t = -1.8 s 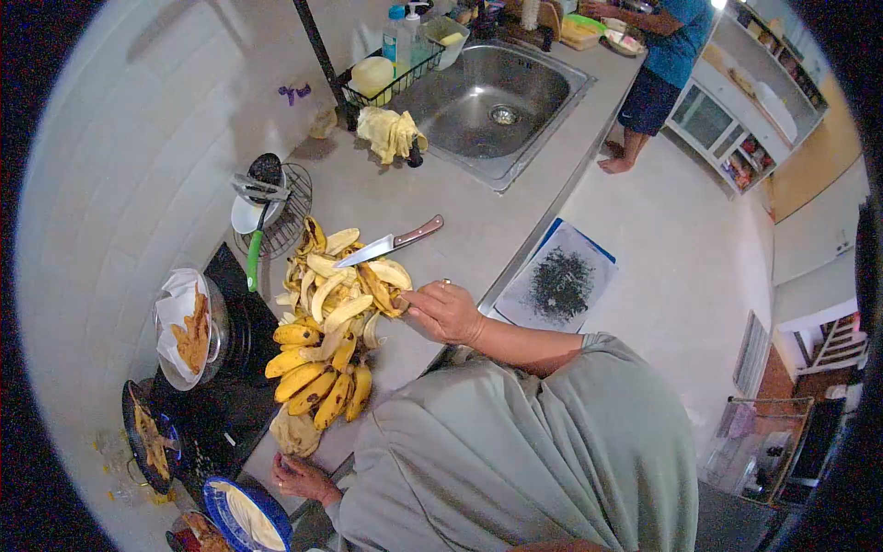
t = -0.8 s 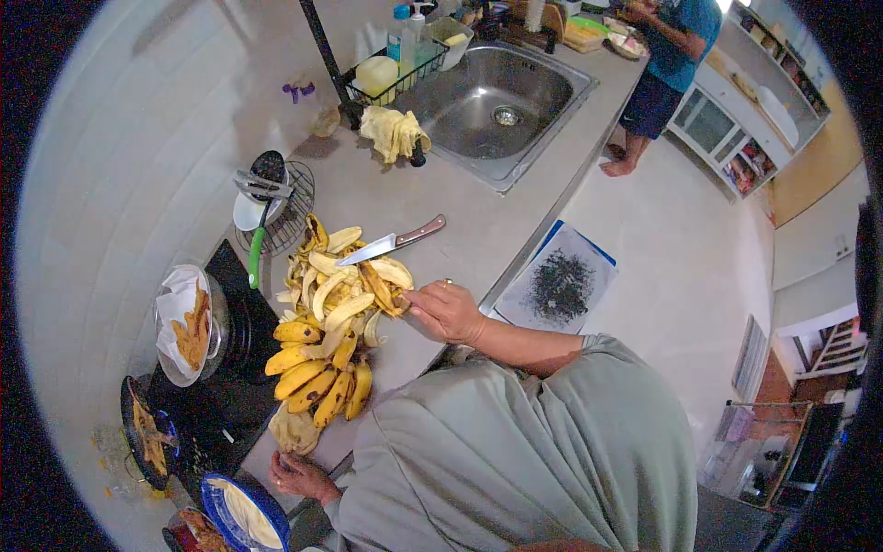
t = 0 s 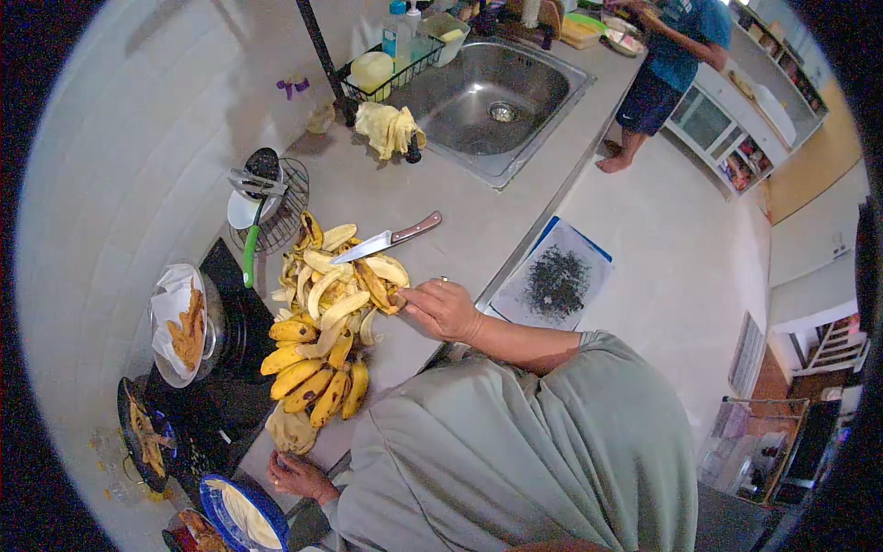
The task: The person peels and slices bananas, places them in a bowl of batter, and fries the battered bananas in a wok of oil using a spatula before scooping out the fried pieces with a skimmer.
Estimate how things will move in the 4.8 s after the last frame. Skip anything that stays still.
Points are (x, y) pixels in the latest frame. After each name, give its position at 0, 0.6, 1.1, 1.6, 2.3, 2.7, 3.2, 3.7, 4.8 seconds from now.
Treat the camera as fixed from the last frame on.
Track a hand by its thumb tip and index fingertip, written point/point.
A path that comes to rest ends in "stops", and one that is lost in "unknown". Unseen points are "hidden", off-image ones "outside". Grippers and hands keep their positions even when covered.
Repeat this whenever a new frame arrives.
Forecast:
left hand: (280, 454)/(273, 455) (279, 454)/(273, 454) (279, 455)/(273, 455) (280, 454)/(273, 455) (283, 457)/(272, 457) (233, 485)/(212, 449) outside/(153, 524) outside/(143, 529) outside/(141, 512)
right hand: (410, 311)/(403, 293) (409, 311)/(404, 294) (411, 309)/(404, 293) (408, 312)/(404, 293) (411, 304)/(402, 292) (412, 304)/(403, 286) (513, 259)/(503, 244) (481, 268)/(471, 256) (411, 306)/(401, 288)

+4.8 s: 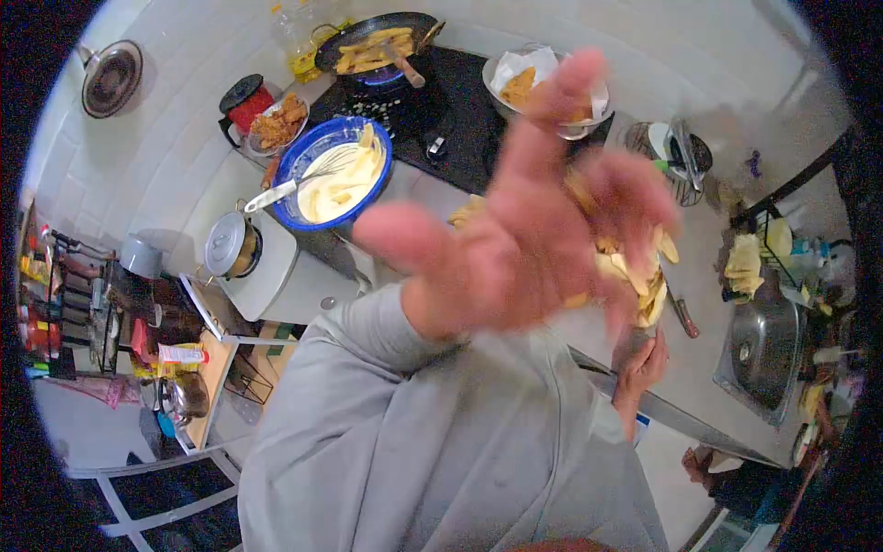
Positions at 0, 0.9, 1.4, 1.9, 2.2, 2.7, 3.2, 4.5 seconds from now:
metal skimmer with wooden handle: (277, 134) (277, 134) (277, 134) (277, 134) (277, 134) (270, 130) (269, 130) (438, 21)
batch of fried banana pieces: (279, 123) (279, 123) (279, 123) (279, 123) (279, 123) (276, 123) (275, 120) (452, 5)
crumpled pale yellow cloth: (466, 213) (493, 227) (487, 228) stops
left hand: (352, 233)/(573, 70) (483, 232)/(477, 226) (456, 228)/(464, 204) (248, 158)/(238, 148) (263, 165)/(262, 175) (278, 166)/(277, 177) (255, 167)/(265, 170) (352, 84)/(380, 87)
right hand: (650, 340)/(660, 327) (650, 338)/(657, 327) (651, 338)/(659, 327) (651, 332)/(661, 323) (662, 326)/(674, 319) (651, 305)/(666, 293) (644, 296)/(658, 285) (632, 319)/(639, 306)

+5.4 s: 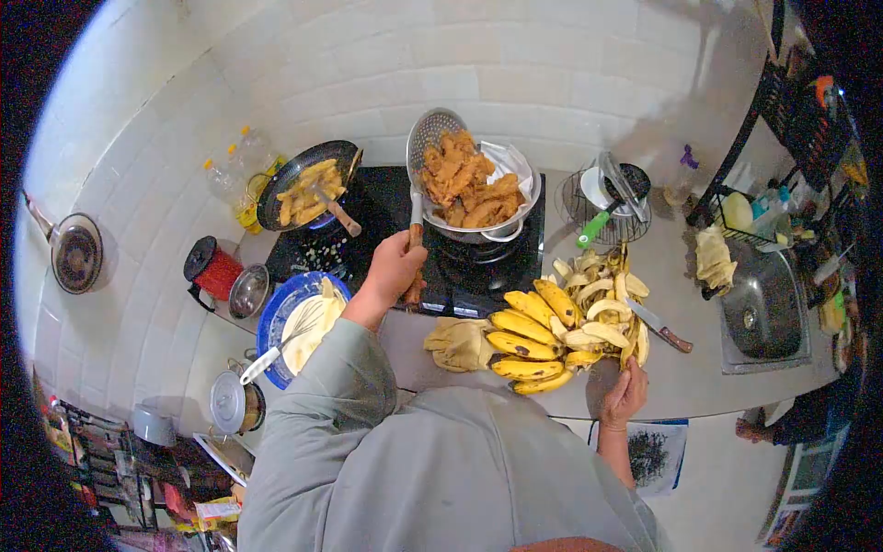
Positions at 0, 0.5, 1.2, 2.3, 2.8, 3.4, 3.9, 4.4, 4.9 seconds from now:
metal skimmer with wooden handle: (436, 157) (401, 137) (407, 132) (438, 139) (445, 149) (419, 136) (428, 165) (429, 164) (308, 161)
left hand: (422, 251)/(420, 256) (399, 227)/(399, 228) (405, 229)/(408, 229) (430, 238)/(433, 237) (434, 247)/(438, 239) (413, 242)/(420, 231) (407, 279)/(395, 251) (411, 281)/(395, 253) (301, 265)/(313, 259)

